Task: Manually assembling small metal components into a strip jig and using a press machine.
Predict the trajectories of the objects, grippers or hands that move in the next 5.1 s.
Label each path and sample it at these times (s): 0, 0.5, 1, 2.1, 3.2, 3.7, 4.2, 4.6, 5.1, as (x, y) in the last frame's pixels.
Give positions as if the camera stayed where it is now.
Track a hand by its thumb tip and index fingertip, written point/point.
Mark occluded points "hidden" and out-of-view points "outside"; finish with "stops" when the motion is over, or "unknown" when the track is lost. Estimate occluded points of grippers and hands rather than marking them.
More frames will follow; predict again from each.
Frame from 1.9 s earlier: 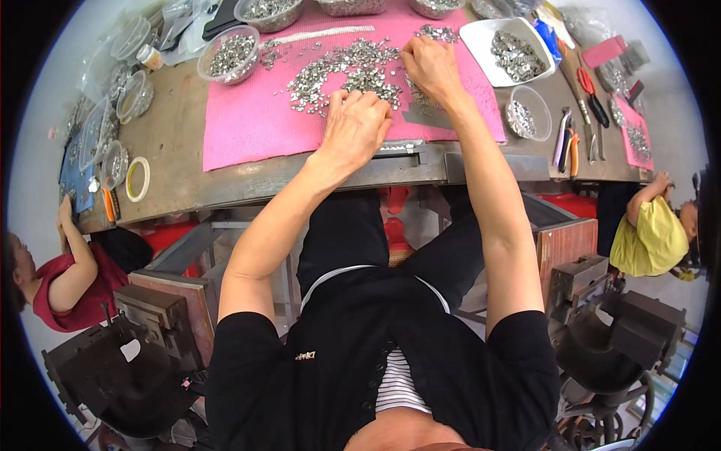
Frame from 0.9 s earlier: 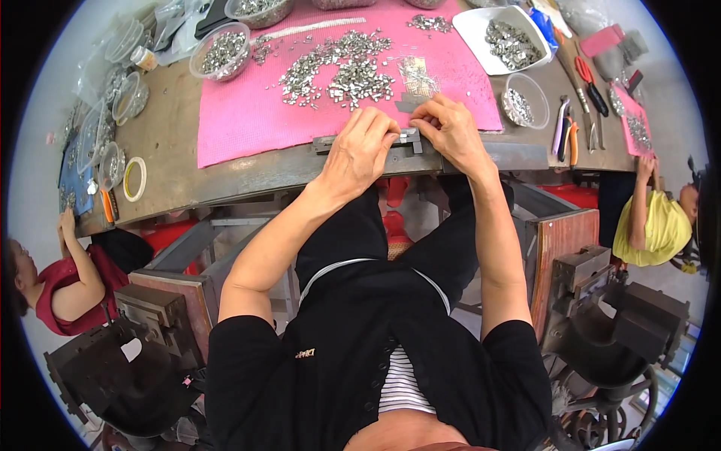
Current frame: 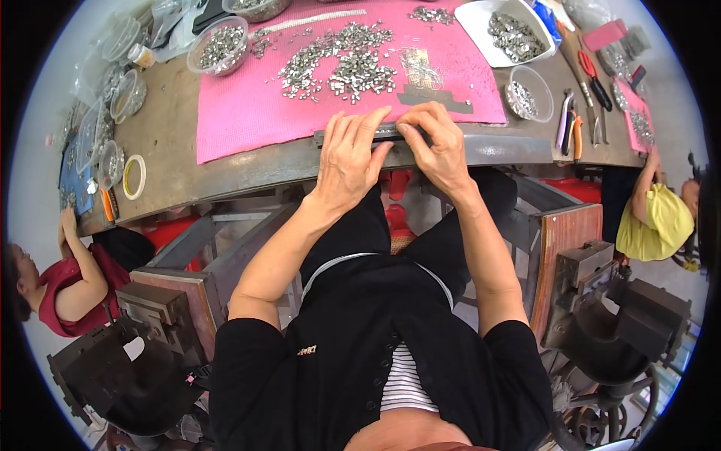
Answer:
left hand: (383, 143)/(386, 107) (377, 139)/(383, 105) (391, 38)/(391, 34) (375, 111)/(376, 107) (383, 126)/(382, 121) (384, 132)/(387, 124) (381, 127)/(381, 119) (382, 130)/(383, 121) (385, 134)/(385, 125)
right hand: (402, 126)/(405, 119) (398, 132)/(397, 124) (400, 140)/(402, 121) (437, 105)/(430, 96) (429, 98)/(432, 92) (409, 123)/(411, 119) (407, 126)/(409, 121) (406, 125)/(410, 121) (405, 131)/(404, 124)

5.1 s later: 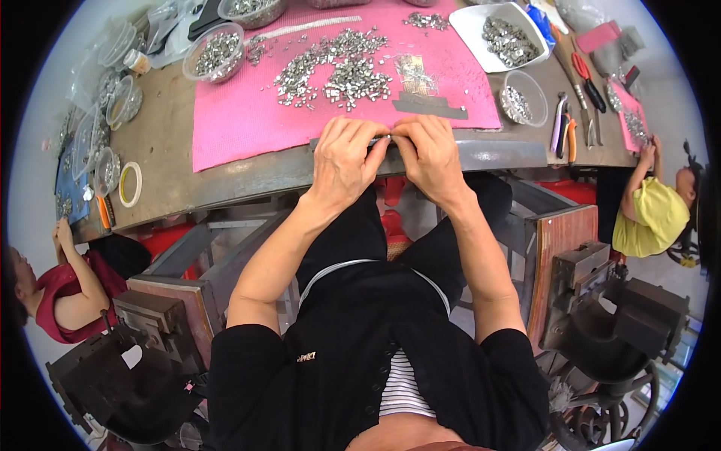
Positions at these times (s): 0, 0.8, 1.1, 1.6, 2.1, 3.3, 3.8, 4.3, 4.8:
left hand: (380, 140)/(381, 131) (397, 81)/(396, 75) (405, 90)/(407, 85) (409, 87)/(406, 82) (386, 95)/(382, 94) (373, 132)/(371, 127) (378, 133)/(377, 127) (381, 136)/(379, 129) (385, 138)/(386, 131)
right hand: (400, 137)/(400, 130) (429, 109)/(419, 96) (433, 112)/(428, 104) (433, 109)/(430, 102) (416, 91)/(417, 85) (395, 134)/(399, 129) (396, 137)/(397, 130) (412, 130)/(412, 120) (410, 132)/(412, 123)

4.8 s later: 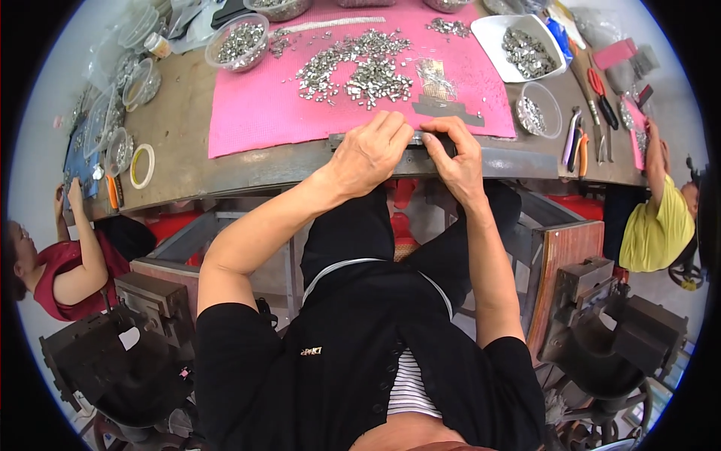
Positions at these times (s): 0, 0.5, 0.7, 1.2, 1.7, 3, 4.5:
left hand: (400, 140)/(402, 133) (401, 139)/(402, 125) (353, 96)/(354, 83) (326, 61)/(324, 57) (340, 103)/(340, 94) (323, 126)/(319, 122) (359, 137)/(356, 132)
right hand: (425, 136)/(428, 127) (427, 143)/(426, 133) (426, 125)/(426, 119) (350, 51)/(353, 47) (361, 112)/(365, 108) (385, 113)/(387, 109) (352, 109)/(358, 104)

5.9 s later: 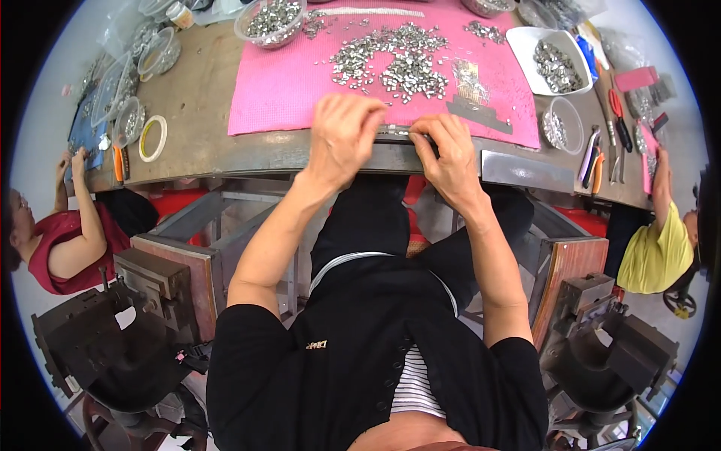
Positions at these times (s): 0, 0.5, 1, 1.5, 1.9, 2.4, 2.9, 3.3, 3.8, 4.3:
left hand: (382, 116)/(377, 109) (370, 94)/(362, 87) (373, 90)/(375, 82) (369, 87)/(369, 83) (352, 100)/(355, 96) (355, 105)/(355, 100) (356, 105)/(354, 100) (386, 117)/(387, 113) (412, 131)/(411, 125) (407, 123)/(408, 110)
right hand: (415, 134)/(417, 130) (394, 102)/(389, 97) (381, 102)/(384, 98) (423, 129)/(425, 126) (418, 131)/(422, 125) (421, 135)/(422, 127) (389, 86)/(387, 76) (395, 78)/(400, 73) (430, 108)/(428, 101) (437, 113)/(441, 107)

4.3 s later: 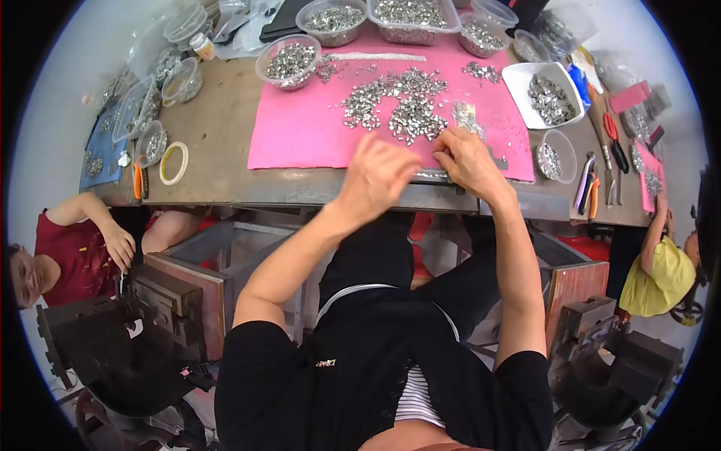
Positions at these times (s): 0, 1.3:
left hand: (410, 163)/(411, 151) (366, 121)/(366, 115)
right hand: (438, 153)/(442, 147) (423, 123)/(422, 117)

